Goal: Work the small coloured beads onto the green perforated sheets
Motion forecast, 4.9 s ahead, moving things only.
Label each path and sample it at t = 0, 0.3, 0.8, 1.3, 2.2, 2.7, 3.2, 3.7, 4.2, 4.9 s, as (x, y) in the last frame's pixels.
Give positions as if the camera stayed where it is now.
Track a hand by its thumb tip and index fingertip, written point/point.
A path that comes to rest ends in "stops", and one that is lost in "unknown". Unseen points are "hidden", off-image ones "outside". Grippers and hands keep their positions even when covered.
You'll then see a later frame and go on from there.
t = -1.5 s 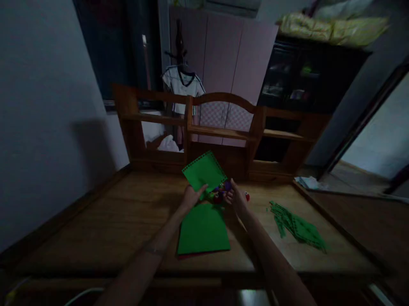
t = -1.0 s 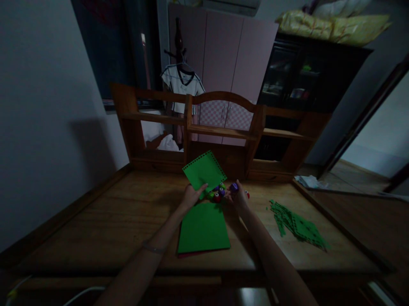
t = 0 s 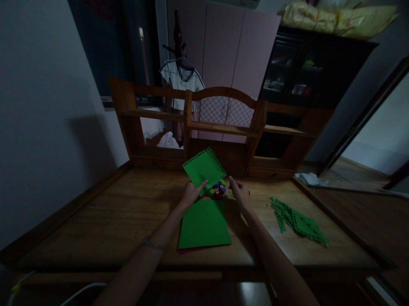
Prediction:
small purple craft punch: (239, 185) (238, 184) (234, 185) (232, 188) (228, 188) (225, 189) stops
right hand: (233, 179)/(230, 188) (231, 181)/(230, 183) (229, 183)/(230, 183) (226, 185)/(226, 185) (230, 184)/(229, 184) (231, 179)/(228, 181) (230, 181)/(227, 182) (225, 185)/(225, 184) stops

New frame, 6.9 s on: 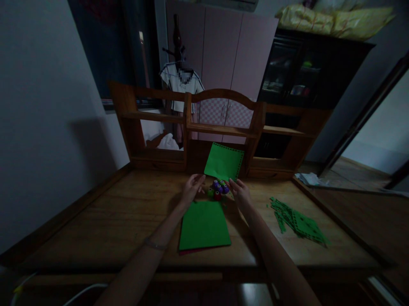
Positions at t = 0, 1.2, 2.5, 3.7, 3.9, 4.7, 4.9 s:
green paper sheet with punched edges: (224, 162) (218, 169) (217, 166) (223, 167) stops
left hand: (203, 178)/(203, 177) (204, 182)/(205, 184) (207, 184)/(206, 185) (204, 183)/(207, 179) stops

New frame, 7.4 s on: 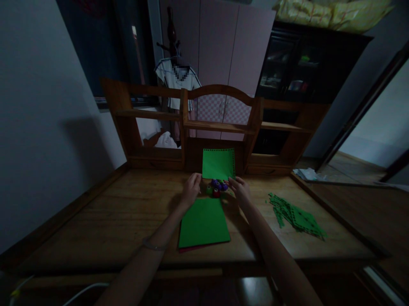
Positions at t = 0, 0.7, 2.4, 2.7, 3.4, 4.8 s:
green paper sheet with punched edges: (218, 164) (218, 164) (203, 170) (185, 170) (190, 166) (186, 165)
right hand: (230, 179)/(232, 179) (230, 179)/(232, 180) (220, 183)/(219, 183) (237, 174)/(231, 178) (235, 176)/(232, 179) (233, 177)/(229, 180)

